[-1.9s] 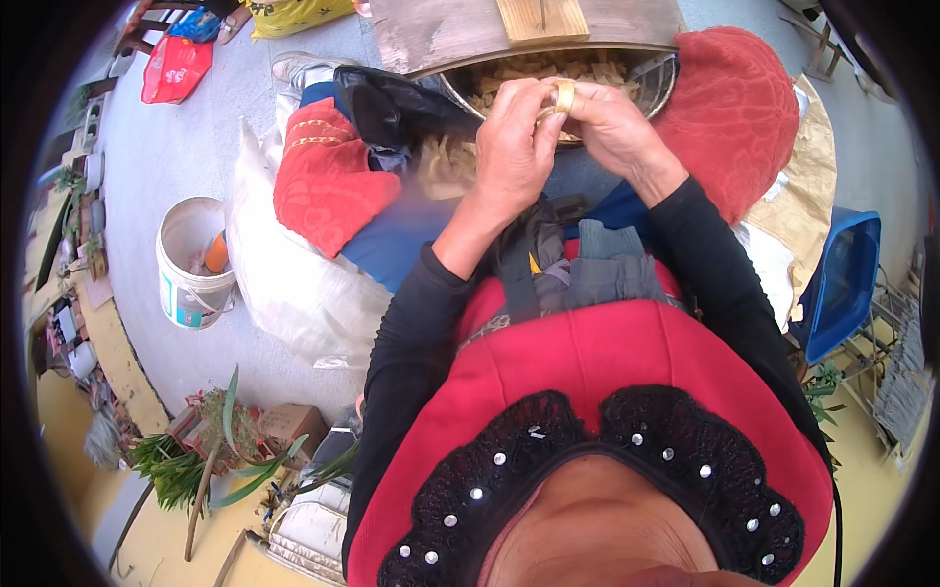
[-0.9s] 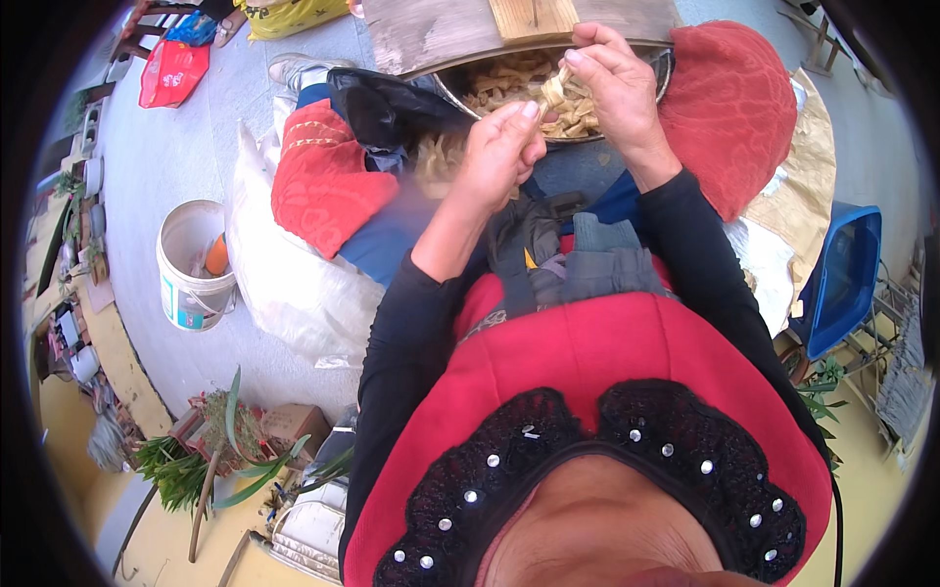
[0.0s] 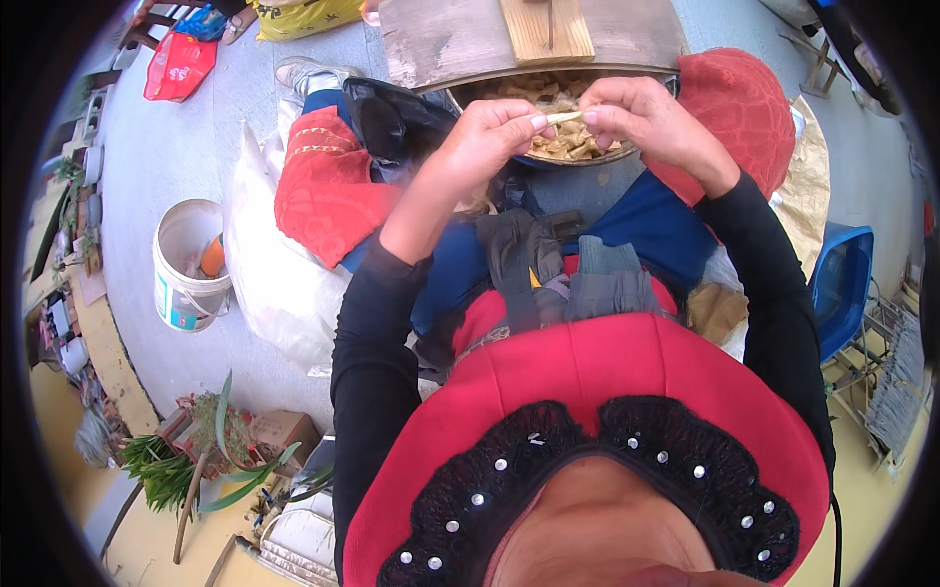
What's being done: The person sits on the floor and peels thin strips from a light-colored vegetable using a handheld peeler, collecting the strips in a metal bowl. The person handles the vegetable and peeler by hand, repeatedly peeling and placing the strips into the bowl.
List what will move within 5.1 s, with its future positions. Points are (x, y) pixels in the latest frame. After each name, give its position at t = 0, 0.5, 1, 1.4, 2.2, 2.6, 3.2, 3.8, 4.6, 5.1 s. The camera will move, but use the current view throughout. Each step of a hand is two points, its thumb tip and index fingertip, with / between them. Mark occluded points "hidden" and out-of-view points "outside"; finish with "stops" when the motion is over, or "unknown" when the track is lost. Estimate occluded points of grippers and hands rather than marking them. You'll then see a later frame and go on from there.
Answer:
long pale yellow strip: (562, 117) (546, 29) (523, 58) (532, 133) (574, 87) (577, 118) (584, 87) (568, 107) (559, 49) (523, 26)
left hand: (545, 116)/(554, 134) (523, 24)/(524, 31) (507, 57)/(502, 64) (529, 57)/(519, 78) (553, 109)/(556, 100) (565, 133)/(573, 98) (565, 93)/(580, 104) (543, 117)/(537, 114) (538, 45)/(545, 53) (513, 16)/(507, 23)
right hand: (583, 111)/(582, 123) (574, 23)/(572, 24) (570, 53)/(571, 36) (533, 140)/(538, 151) (568, 87)/(561, 81) (576, 113)/(555, 115) (593, 66)/(584, 59) (586, 111)/(592, 112) (592, 46)/(586, 43) (578, 27)/(576, 22)

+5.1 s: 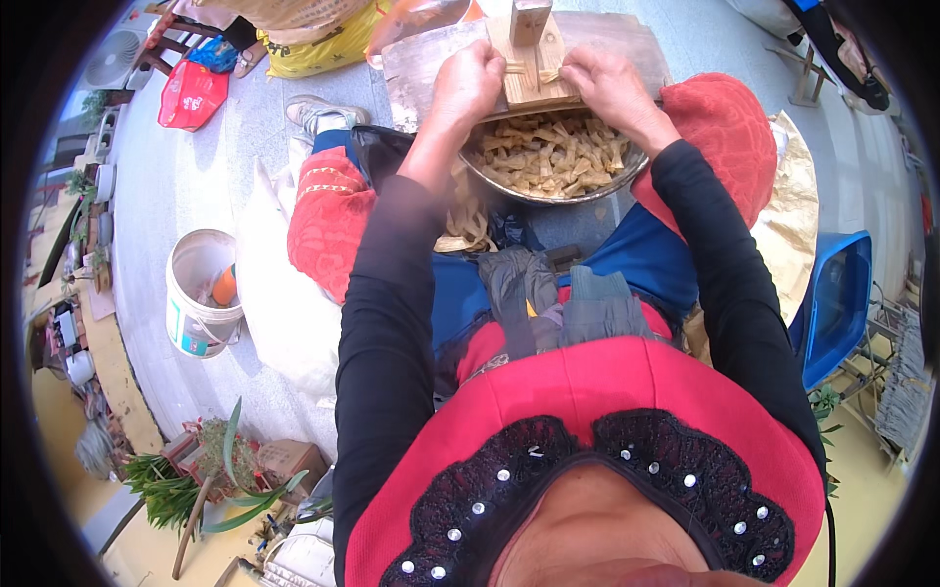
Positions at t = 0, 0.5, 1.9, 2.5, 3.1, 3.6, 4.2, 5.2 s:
long pale yellow strip: (515, 69) (546, 115) (560, 150) (550, 153) (554, 135) (560, 147) (540, 64) (534, 192)
left hand: (506, 60)/(501, 66) (533, 95)/(532, 116) (547, 160)/(552, 135) (542, 131)/(547, 124) (544, 158)/(540, 147) (551, 151)/(553, 160) (517, 59)/(519, 66) (525, 106)/(529, 137)
right hand: (565, 68)/(564, 62) (541, 87)/(558, 93) (561, 148)/(538, 150) (557, 141)/(553, 131) (564, 133)/(568, 138) (572, 147)/(572, 129) (569, 57)/(565, 54) (515, 204)/(505, 214)

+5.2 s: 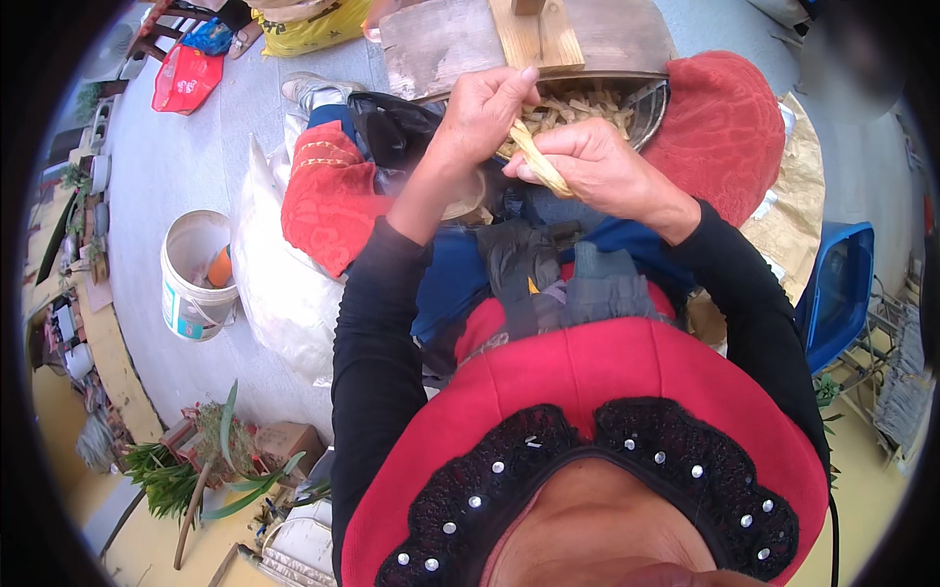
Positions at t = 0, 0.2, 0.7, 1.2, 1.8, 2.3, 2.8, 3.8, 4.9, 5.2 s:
long pale yellow strip: (539, 158) (686, 87) (597, 61) (570, 108) (566, 114) (551, 111) (555, 120) (541, 42) (579, 114) (572, 65)
left hand: (531, 72)/(534, 104) (563, 66)/(594, 91) (573, 89)/(585, 77) (545, 130)/(553, 112) (565, 125)/(556, 106) (532, 132)/(531, 136) (546, 125)/(544, 129) (528, 31)/(517, 31) (534, 71)/(555, 92) (597, 99)/(593, 76)
right hand: (519, 168)/(508, 179) (667, 82)/(579, 42) (585, 57)/(567, 34) (567, 109)/(566, 112) (566, 123)/(550, 117) (590, 87)/(572, 75) (566, 125)/(567, 111) (561, 36)/(557, 34) (562, 94)/(527, 100) (565, 64)/(550, 47)

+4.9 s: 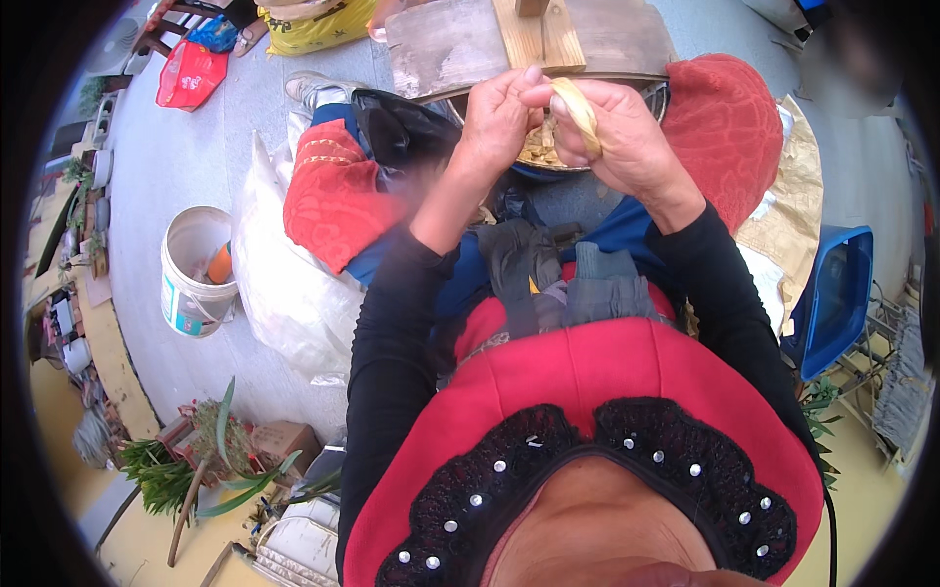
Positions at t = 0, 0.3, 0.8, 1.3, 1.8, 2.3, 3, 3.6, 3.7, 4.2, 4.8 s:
long pale yellow strip: (577, 113) (571, 65) (562, 120) (558, 114) (549, 113) (559, 132) (554, 59) (545, 32) (549, 32) (520, 39) (529, 120)
left hand: (534, 71)/(554, 92) (595, 98)/(592, 75) (538, 129)/(548, 115) (561, 126)/(550, 114) (532, 130)/(542, 139) (534, 141)/(527, 137) (540, 68)/(546, 78) (527, 23)/(529, 30) (531, 23)/(533, 29) (510, 27)/(506, 31) (523, 82)/(501, 95)
right hand: (561, 92)/(527, 98) (564, 64)/(549, 47) (552, 119)/(547, 125) (556, 122)/(545, 118) (570, 91)/(558, 82) (577, 139)/(587, 138) (584, 62)/(577, 63) (573, 30)/(564, 27) (579, 32)/(568, 30) (578, 47)/(574, 40) (534, 97)/(539, 109)

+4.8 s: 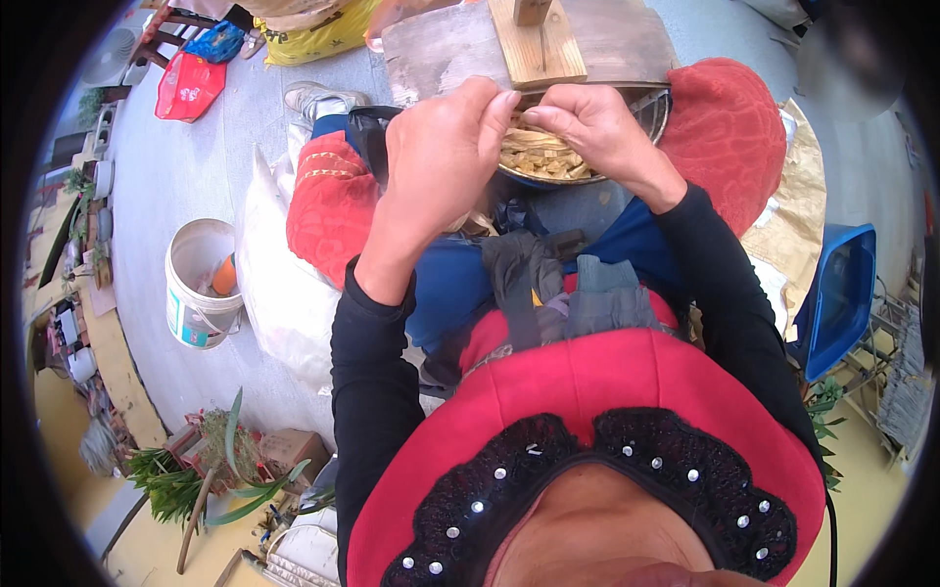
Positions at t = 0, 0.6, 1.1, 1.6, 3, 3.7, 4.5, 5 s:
long pale yellow strip: (526, 138) (568, 75) (567, 124) (559, 107) (545, 49) (525, 72) (590, 71) (571, 117)
left hand: (518, 100)/(496, 113) (583, 106)/(582, 85) (545, 138)/(557, 108) (556, 115)/(553, 98) (520, 46)/(526, 52) (535, 71)/(545, 81) (601, 102)/(603, 75) (560, 138)/(556, 127)
right hand: (530, 113)/(536, 124) (561, 71)/(545, 50) (558, 122)/(538, 128) (562, 119)/(554, 108) (575, 43)/(566, 43) (536, 63)/(540, 57) (582, 65)/(560, 45) (568, 117)/(568, 118)

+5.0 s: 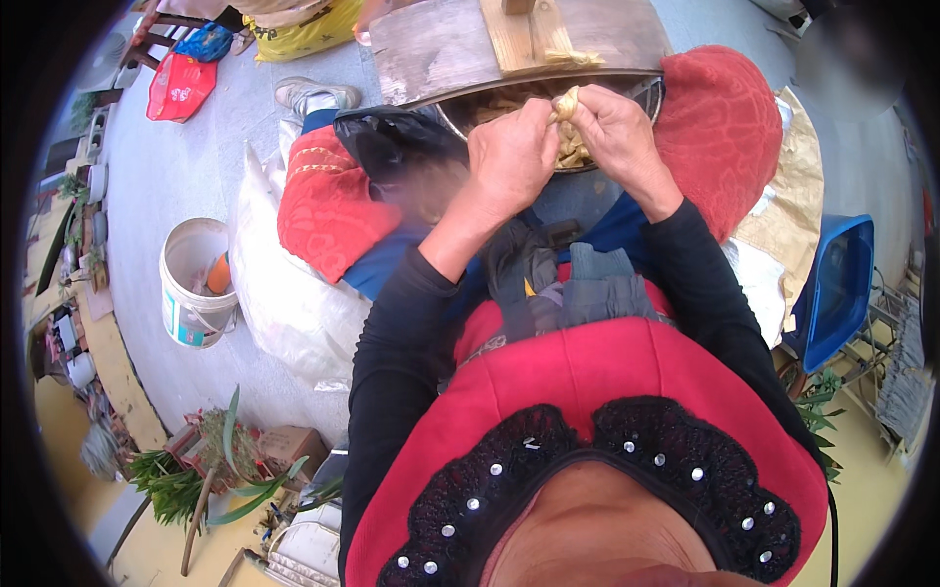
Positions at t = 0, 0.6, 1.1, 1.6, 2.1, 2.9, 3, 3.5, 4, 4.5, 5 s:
long pale yellow strip: (566, 104) (570, 112) (552, 115) (551, 111) (551, 129) (538, 46) (537, 34) (521, 68) (542, 156) (581, 110) (558, 157)
left hand: (554, 125)/(550, 115) (561, 125)/(564, 93) (539, 88)/(558, 94) (538, 131)/(535, 123) (533, 133)/(530, 131) (512, 47)/(520, 51) (510, 36)/(516, 41) (506, 64)/(503, 68) (513, 81)/(528, 113) (592, 135)/(594, 124) (542, 170)/(550, 142)
right hand: (562, 104)/(562, 106) (579, 109)/(550, 101) (561, 103)/(551, 96) (570, 83)/(565, 84) (575, 124)/(561, 82) (574, 38)/(567, 40) (569, 29)/(565, 29) (549, 54)/(546, 39) (513, 150)/(490, 157) (575, 104)/(568, 90) (551, 155)/(535, 162)

